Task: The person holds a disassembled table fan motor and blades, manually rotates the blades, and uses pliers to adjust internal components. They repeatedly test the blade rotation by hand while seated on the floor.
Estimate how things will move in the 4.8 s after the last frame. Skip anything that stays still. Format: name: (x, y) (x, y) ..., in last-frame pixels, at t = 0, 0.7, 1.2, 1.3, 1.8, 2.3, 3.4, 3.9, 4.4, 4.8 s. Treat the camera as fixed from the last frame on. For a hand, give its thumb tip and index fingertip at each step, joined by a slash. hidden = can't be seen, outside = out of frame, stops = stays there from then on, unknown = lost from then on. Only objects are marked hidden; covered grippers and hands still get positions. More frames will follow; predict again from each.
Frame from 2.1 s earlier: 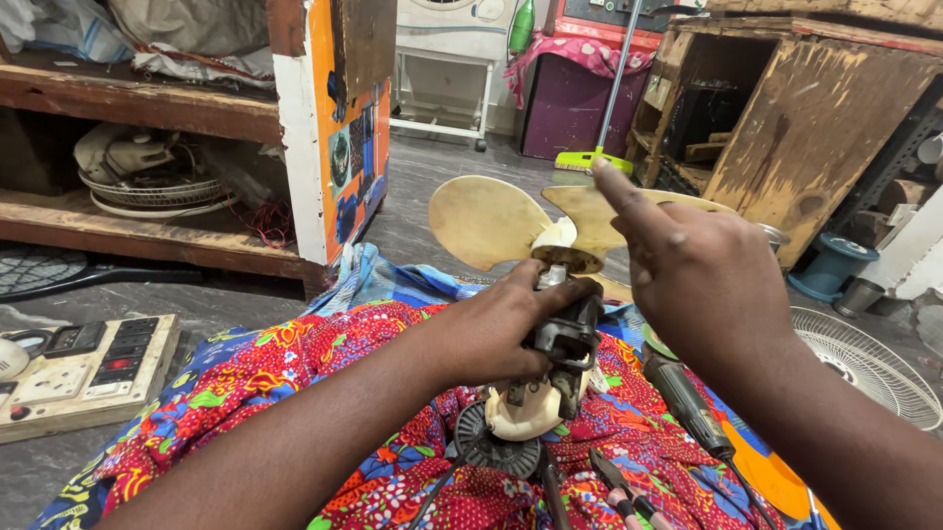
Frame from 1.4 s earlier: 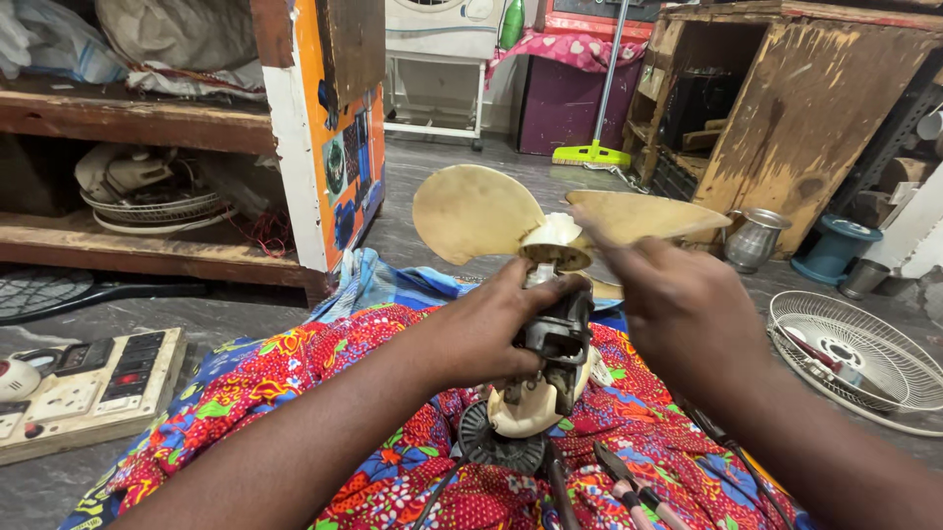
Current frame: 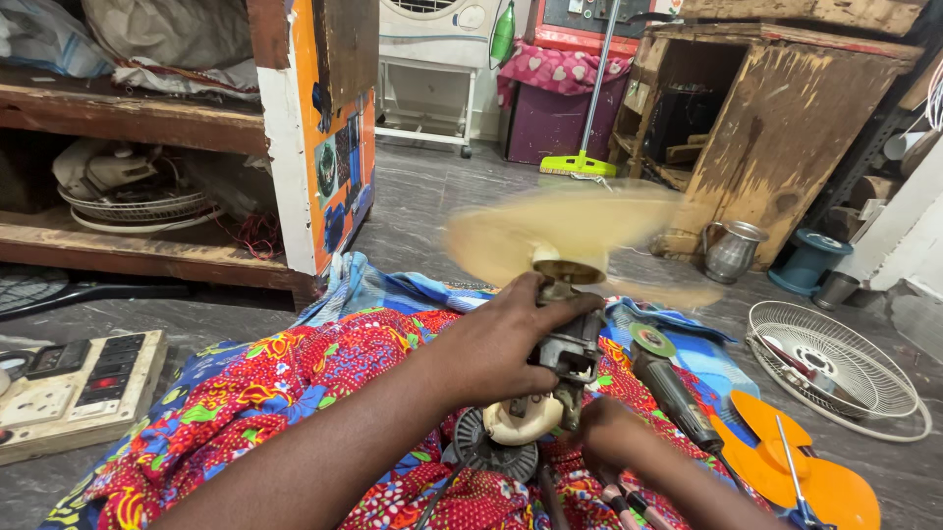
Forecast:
table fan with exposed motor and cream blades: (566, 330) (563, 329) (560, 328) (560, 329) (554, 338) (560, 324) (562, 325) (564, 332) (566, 374) (569, 350)
left hand: (549, 388)/(603, 295) (547, 383)/(600, 294) (542, 382)/(591, 292) (544, 383)/(588, 294) (553, 392)/(581, 316) (546, 381)/(593, 290) (547, 386)/(592, 294) (554, 394)/(599, 301) (540, 436)/(581, 346) (549, 417)/(577, 316)
right hand: (561, 451)/(576, 451) (600, 427)/(609, 427) (630, 301)/(615, 238) (613, 297)/(562, 234) (572, 297)/(490, 217) (648, 379)/(653, 383) (613, 292)/(572, 212) (592, 237)/(540, 174) (710, 321)/(701, 312) (732, 269)/(722, 275)

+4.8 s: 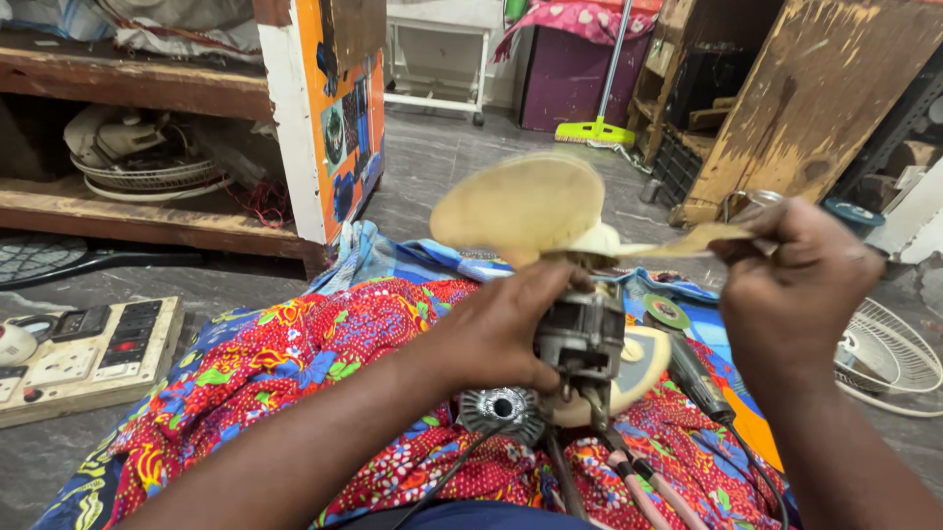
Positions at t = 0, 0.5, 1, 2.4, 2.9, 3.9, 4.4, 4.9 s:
table fan with exposed motor and cream blades: (579, 319) (552, 297) (524, 303) (543, 285) (557, 293) (562, 296) (558, 288) (548, 279)
left hand: (558, 386)/(588, 285) (526, 368)/(565, 258) (500, 353)/(533, 265) (526, 336)/(538, 259) (543, 339)/(562, 255) (544, 346)/(566, 253) (543, 341)/(565, 243) (536, 339)/(529, 220)
right hand: (755, 237)/(743, 243) (744, 204)/(739, 197) (685, 258)/(692, 261) (642, 240)/(634, 168) (608, 312)/(608, 301) (579, 378)/(581, 386) (659, 212)/(671, 116) (612, 322)/(640, 318)

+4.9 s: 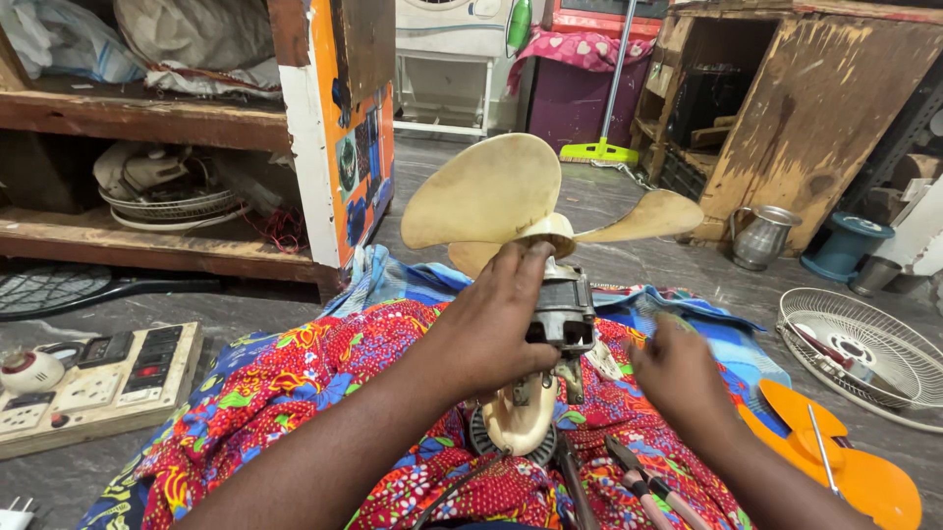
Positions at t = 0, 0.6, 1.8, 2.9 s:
table fan with exposed motor and cream blades: (558, 299) (576, 307) stops
left hand: (548, 358)/(538, 241) (563, 369)/(568, 251) (567, 371)/(563, 252) (567, 368)/(557, 248)
right hand: (623, 340)/(651, 335) (594, 379)/(605, 383) (645, 300)/(609, 226) (626, 299)/(583, 223)

